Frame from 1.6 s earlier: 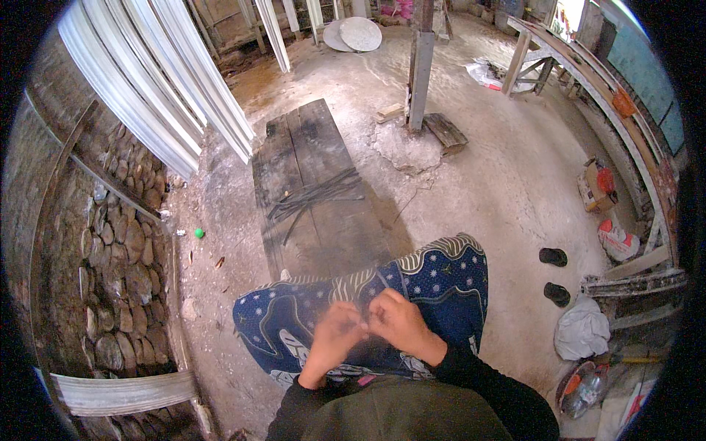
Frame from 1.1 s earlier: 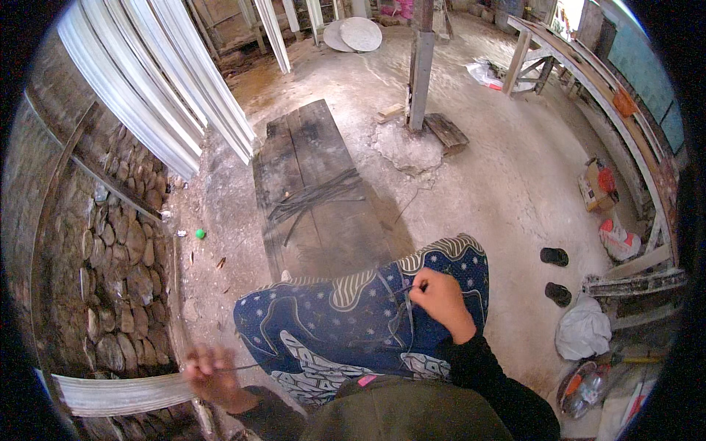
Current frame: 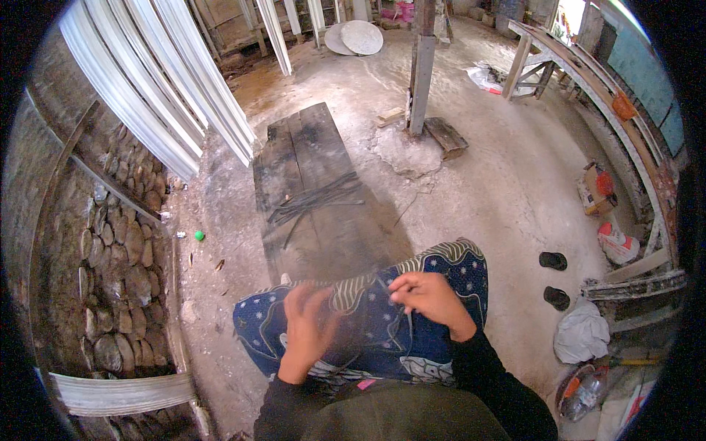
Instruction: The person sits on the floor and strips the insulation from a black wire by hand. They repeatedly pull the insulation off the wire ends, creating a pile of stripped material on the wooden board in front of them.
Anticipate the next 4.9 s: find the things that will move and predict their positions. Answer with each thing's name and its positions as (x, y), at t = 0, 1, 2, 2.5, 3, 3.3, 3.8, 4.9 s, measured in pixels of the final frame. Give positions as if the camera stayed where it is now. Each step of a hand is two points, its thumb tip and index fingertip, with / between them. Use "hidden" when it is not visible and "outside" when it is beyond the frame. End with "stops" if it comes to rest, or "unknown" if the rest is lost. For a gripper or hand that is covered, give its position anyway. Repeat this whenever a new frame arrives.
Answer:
thin black wire strip: (390, 291) (422, 284) (357, 264) (356, 264) (348, 272) stops
left hand: (337, 307)/(324, 288) (295, 284)/(297, 279) (354, 268)/(354, 265) (354, 268)/(355, 268) (342, 261)/(345, 263) (342, 266)/(340, 266) (342, 266)/(344, 262) (346, 268)/(346, 266)
right hand: (395, 297)/(393, 290) (446, 287)/(446, 290) (359, 259)/(359, 257) (356, 260)/(359, 258) (356, 275)/(350, 267) (354, 269)/(354, 265) stops

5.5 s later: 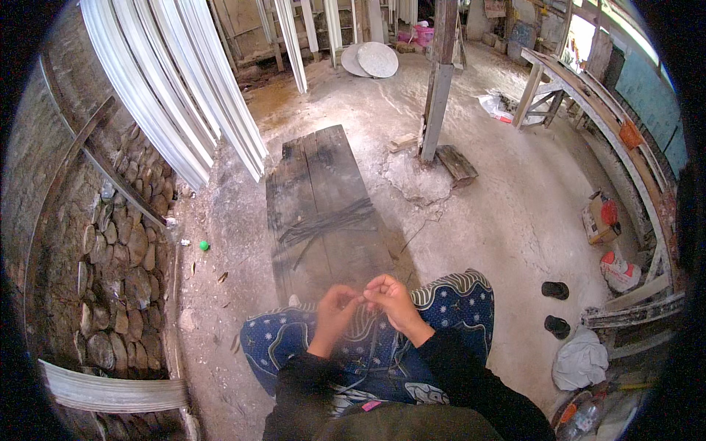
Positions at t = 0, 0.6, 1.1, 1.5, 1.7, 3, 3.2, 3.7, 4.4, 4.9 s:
left hand: (359, 298)/(352, 294) (358, 296)/(348, 287) (361, 293)/(356, 289) (358, 294)/(359, 289) (361, 296)/(362, 291) (366, 311)/(362, 293) (369, 311)/(364, 299) (358, 297)/(357, 296) (359, 301)/(352, 282) (347, 290)/(343, 288)
right hand: (367, 292)/(366, 291) (367, 292)/(367, 287) (367, 292)/(365, 292) (370, 293)/(366, 293) (370, 293)/(368, 290) (381, 284)/(383, 280) (385, 278)/(385, 273) (377, 285)/(373, 278) (382, 290)/(382, 280) (389, 284)/(388, 277)

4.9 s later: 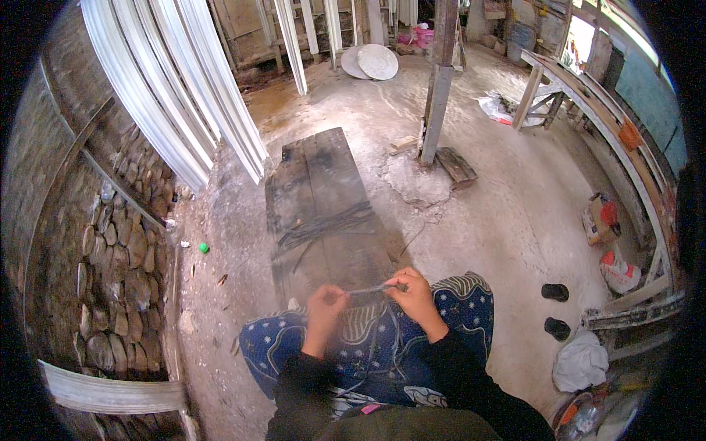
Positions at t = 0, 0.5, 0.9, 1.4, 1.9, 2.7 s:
thin black wire strip: (365, 290) (364, 303) (381, 300) (362, 299) (379, 298) (367, 299)
left hand: (346, 297)/(342, 295) (347, 294)/(337, 279) (369, 320)/(362, 296) (341, 290)/(337, 291) (368, 318)/(365, 317) (352, 296)/(347, 298)
right hand: (388, 290)/(387, 284) (383, 312)/(378, 311) (395, 284)/(393, 275) (383, 299)/(379, 302) (388, 293)/(389, 289) (386, 311)/(385, 309)

